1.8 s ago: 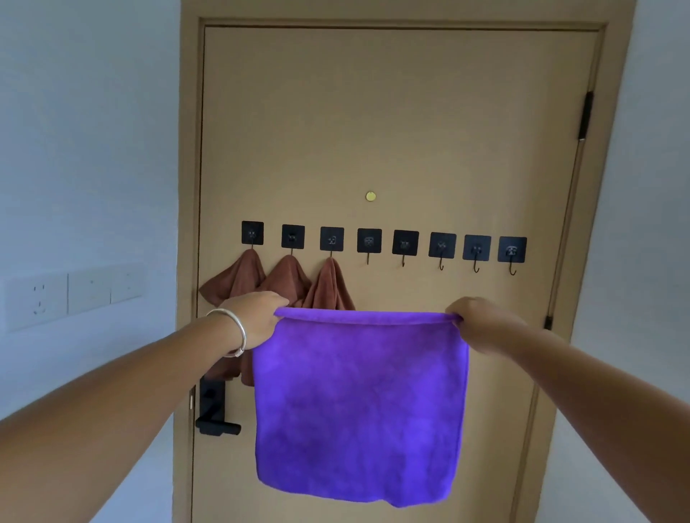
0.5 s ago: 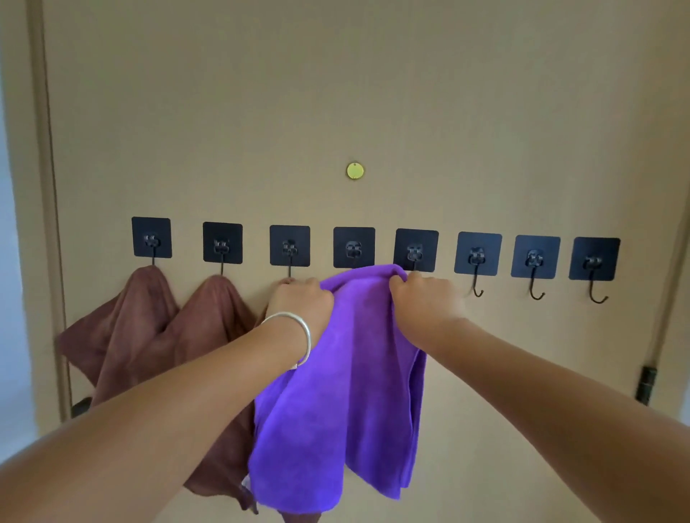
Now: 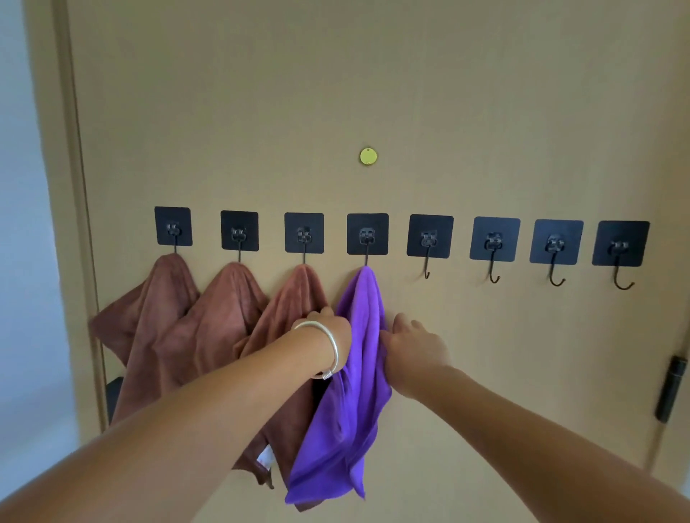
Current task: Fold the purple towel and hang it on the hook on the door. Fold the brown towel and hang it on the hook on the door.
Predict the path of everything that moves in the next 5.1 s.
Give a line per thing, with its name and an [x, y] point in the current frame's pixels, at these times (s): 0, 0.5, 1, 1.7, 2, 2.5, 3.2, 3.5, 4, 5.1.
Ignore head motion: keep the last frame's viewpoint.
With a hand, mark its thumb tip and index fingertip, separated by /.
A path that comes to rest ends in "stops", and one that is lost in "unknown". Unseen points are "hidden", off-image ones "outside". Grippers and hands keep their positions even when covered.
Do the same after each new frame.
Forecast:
purple towel: [347, 394] [370, 399] [370, 399] hidden hidden hidden hidden hidden hidden hidden
left hand: [323, 350]/[330, 337] [437, 298]/[442, 291] [625, 393]/[624, 347] unknown
right hand: [383, 350]/[379, 334] [490, 360]/[482, 357] outside unknown

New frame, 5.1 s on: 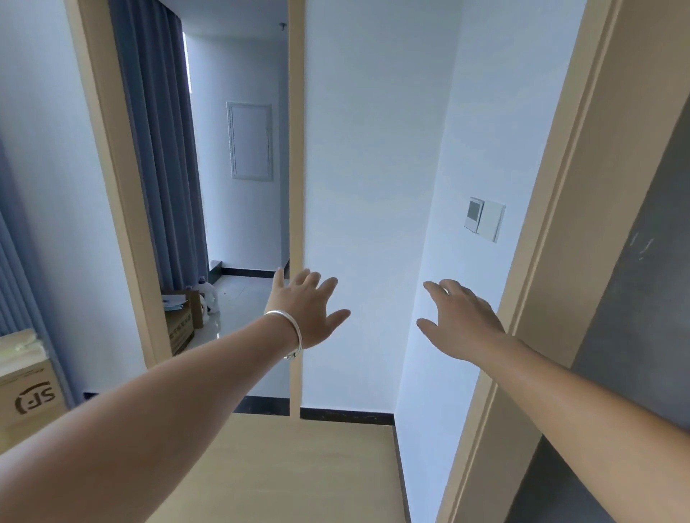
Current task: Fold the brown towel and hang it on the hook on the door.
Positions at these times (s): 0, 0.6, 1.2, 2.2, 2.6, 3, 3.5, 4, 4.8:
left hand: [347, 307]/[334, 277] [315, 250]/[307, 236] [249, 244]/[233, 233] [30, 325]/outside outside [8, 474]/outside outside outside outside
right hand: [420, 314]/[427, 280] [361, 252]/[364, 232] [293, 239]/[287, 225] [101, 289]/[82, 271] [56, 376]/[25, 371] [43, 429]/[14, 438] [42, 522]/[33, 522] outside outside

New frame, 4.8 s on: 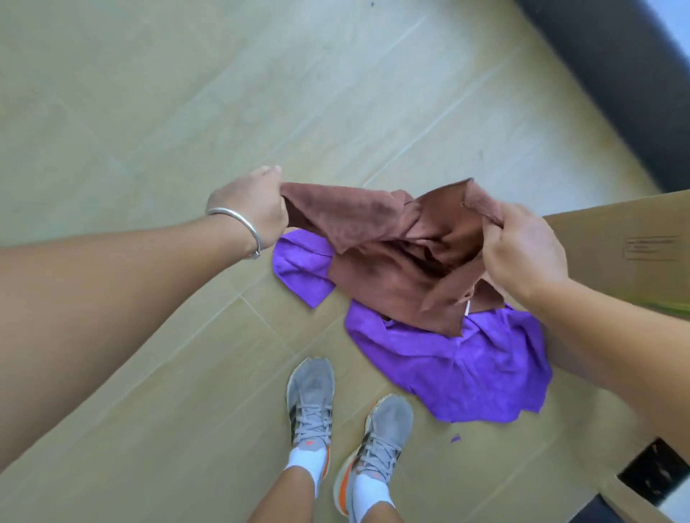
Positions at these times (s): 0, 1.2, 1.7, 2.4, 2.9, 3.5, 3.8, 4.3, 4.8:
brown towel: [394, 221] [68, 204] [98, 456] [156, 497] outside outside [21, 406] [174, 399] [162, 368]
left hand: [269, 190]/[273, 185] outside outside outside outside unknown
right hand: [493, 217]/[484, 217] outside [156, 473]/[135, 465] outside outside outside [104, 465]/[107, 439] [240, 436]/[248, 430] [118, 310]/[104, 291]

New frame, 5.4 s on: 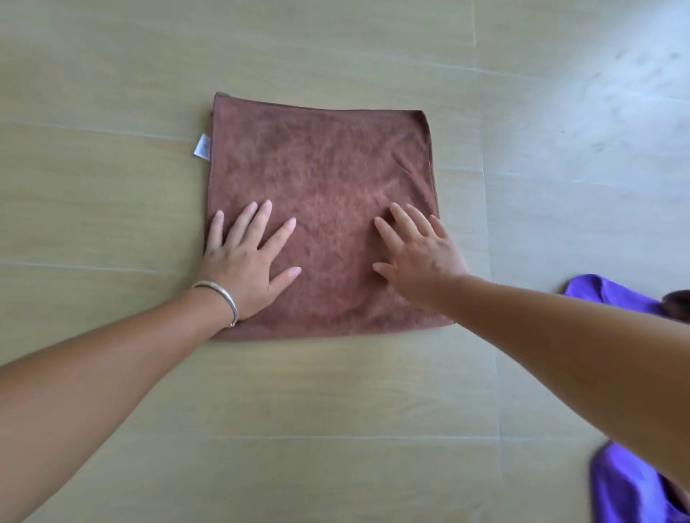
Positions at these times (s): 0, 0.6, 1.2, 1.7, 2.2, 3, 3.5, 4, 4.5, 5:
brown towel: [323, 221] [322, 221] [337, 420] hidden hidden hidden hidden hidden hidden hidden
left hand: [293, 269]/[286, 224] [245, 331]/[260, 299] outside unknown
right hand: [374, 262]/[378, 215] [388, 330]/[380, 287] outside/[605, 345] unknown

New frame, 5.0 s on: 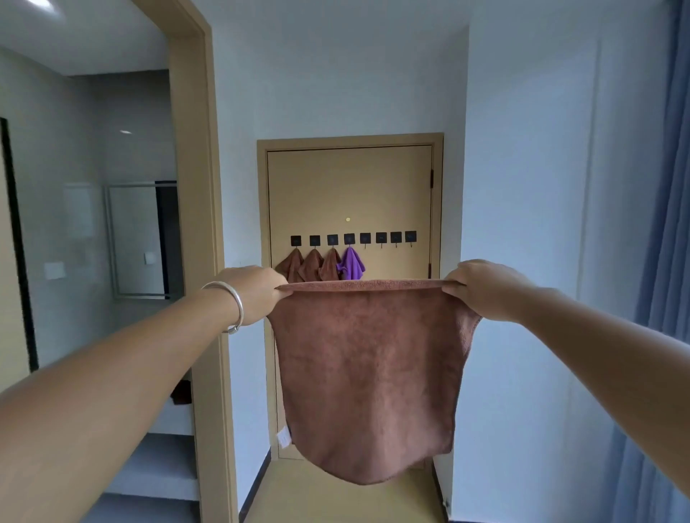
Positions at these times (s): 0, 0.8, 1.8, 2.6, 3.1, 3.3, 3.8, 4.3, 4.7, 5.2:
brown towel: [369, 377] [340, 297] [364, 275] [355, 260] [357, 257] [360, 258] [366, 266] [367, 248] stops
left hand: [289, 280]/[269, 301] [315, 259]/[307, 270] [338, 258]/[334, 264] [343, 249]/[351, 246] [346, 244]/[355, 241] [354, 249]/[357, 248] [355, 268]/[357, 266] [373, 246]/[375, 247] [405, 253]/[409, 248] [426, 263]/[431, 249]
right hand: [443, 280]/[447, 288] [396, 265]/[400, 273] [390, 259]/[390, 263] [383, 245]/[379, 245] [376, 243]/[370, 241] [374, 249]/[371, 248] [370, 264]/[367, 261] [389, 259]/[386, 260] [423, 259]/[424, 255] [436, 263]/[441, 253]

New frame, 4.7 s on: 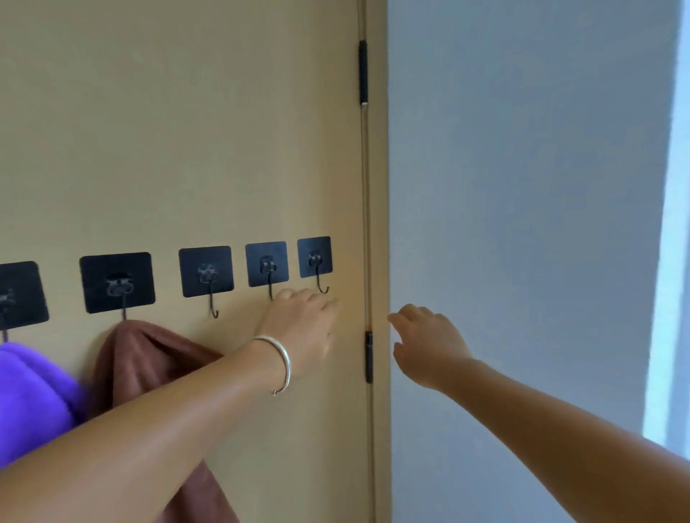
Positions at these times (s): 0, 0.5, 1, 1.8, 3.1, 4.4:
left hand: [333, 324]/[336, 303] [466, 369]/[461, 305] outside unknown
right hand: [399, 335]/[389, 319] [570, 386]/[555, 327] unknown

